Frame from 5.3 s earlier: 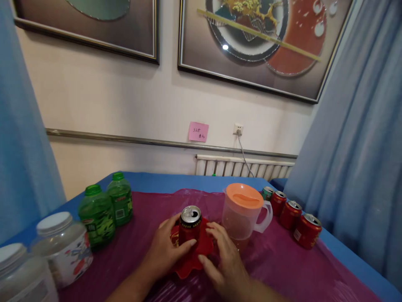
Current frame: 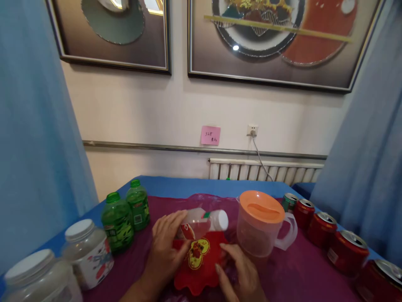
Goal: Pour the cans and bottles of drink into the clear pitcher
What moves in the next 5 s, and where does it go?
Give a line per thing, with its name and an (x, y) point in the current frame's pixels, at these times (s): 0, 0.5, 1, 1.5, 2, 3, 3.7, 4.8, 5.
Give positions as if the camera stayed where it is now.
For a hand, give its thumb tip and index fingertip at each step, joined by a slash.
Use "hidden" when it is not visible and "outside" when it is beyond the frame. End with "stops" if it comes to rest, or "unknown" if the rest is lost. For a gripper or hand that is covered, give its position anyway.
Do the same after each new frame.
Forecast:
small clear bottle with red and green label: (196, 225) (202, 231) (202, 232) stops
white bottle cap: (220, 221) (236, 246) (232, 247) (236, 249) (233, 246) (236, 247) (235, 248) (236, 247) (241, 249)
left hand: (186, 234)/(187, 215) (187, 240)/(199, 226) (188, 241)/(198, 223) (190, 241)/(200, 225) (189, 241)/(198, 223) (191, 242)/(200, 224) (192, 240)/(200, 223) (191, 241)/(199, 223) (191, 240)/(197, 220)
right hand: (221, 267)/(222, 249) (233, 259)/(235, 238) (232, 258)/(232, 236) (234, 258)/(236, 237) (234, 258)/(235, 236) (233, 261)/(237, 235) (235, 258)/(235, 235) (233, 259)/(235, 235) (237, 258)/(239, 236)

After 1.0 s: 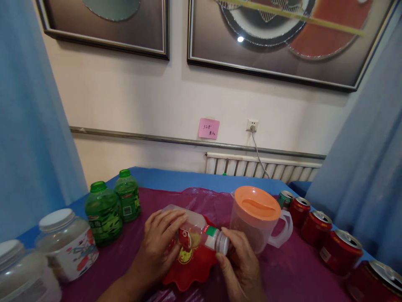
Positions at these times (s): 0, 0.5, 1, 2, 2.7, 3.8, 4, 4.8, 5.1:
small clear bottle with red and green label: (191, 227) (193, 228) (192, 227) (194, 229) (194, 229) (194, 229) (194, 229) (187, 218) (190, 222)
white bottle cap: (222, 244) (226, 246) (223, 243) (226, 245) (225, 245) (226, 245) (232, 247) (239, 293) (247, 294)
left hand: (176, 235)/(187, 218) (178, 236)/(190, 220) (177, 236)/(188, 218) (179, 237)/(189, 219) (180, 236)/(189, 218) (179, 236)/(189, 217) (179, 235)/(186, 215) (187, 233)/(181, 212) (188, 236)/(184, 215)
right hand: (222, 255)/(223, 233) (223, 256)/(227, 234) (223, 255)/(226, 233) (222, 259)/(228, 232) (224, 256)/(226, 232) (222, 256)/(226, 232) (227, 256)/(230, 233) (236, 300)/(240, 289) outside/(246, 292)

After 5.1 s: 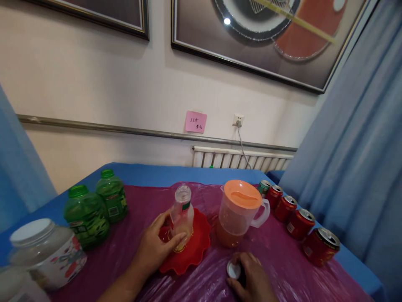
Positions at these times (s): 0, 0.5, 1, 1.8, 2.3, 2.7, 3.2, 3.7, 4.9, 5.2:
small clear bottle with red and green label: (182, 218) (185, 222) (182, 221) (186, 222) (186, 224) (185, 226) stops
clear pitcher with orange lid: (237, 213) (236, 214) (232, 207) (220, 192) (217, 195) (216, 196) (216, 196) (214, 197) stops
left hand: (181, 231)/(176, 212) (181, 234)/(177, 213) (180, 235)/(175, 214) (180, 242)/(177, 217) (180, 246)/(178, 219) (179, 247)/(179, 219) (181, 248)/(180, 220) stops
right hand: (233, 278)/(233, 268) (262, 209)/(258, 214) unknown

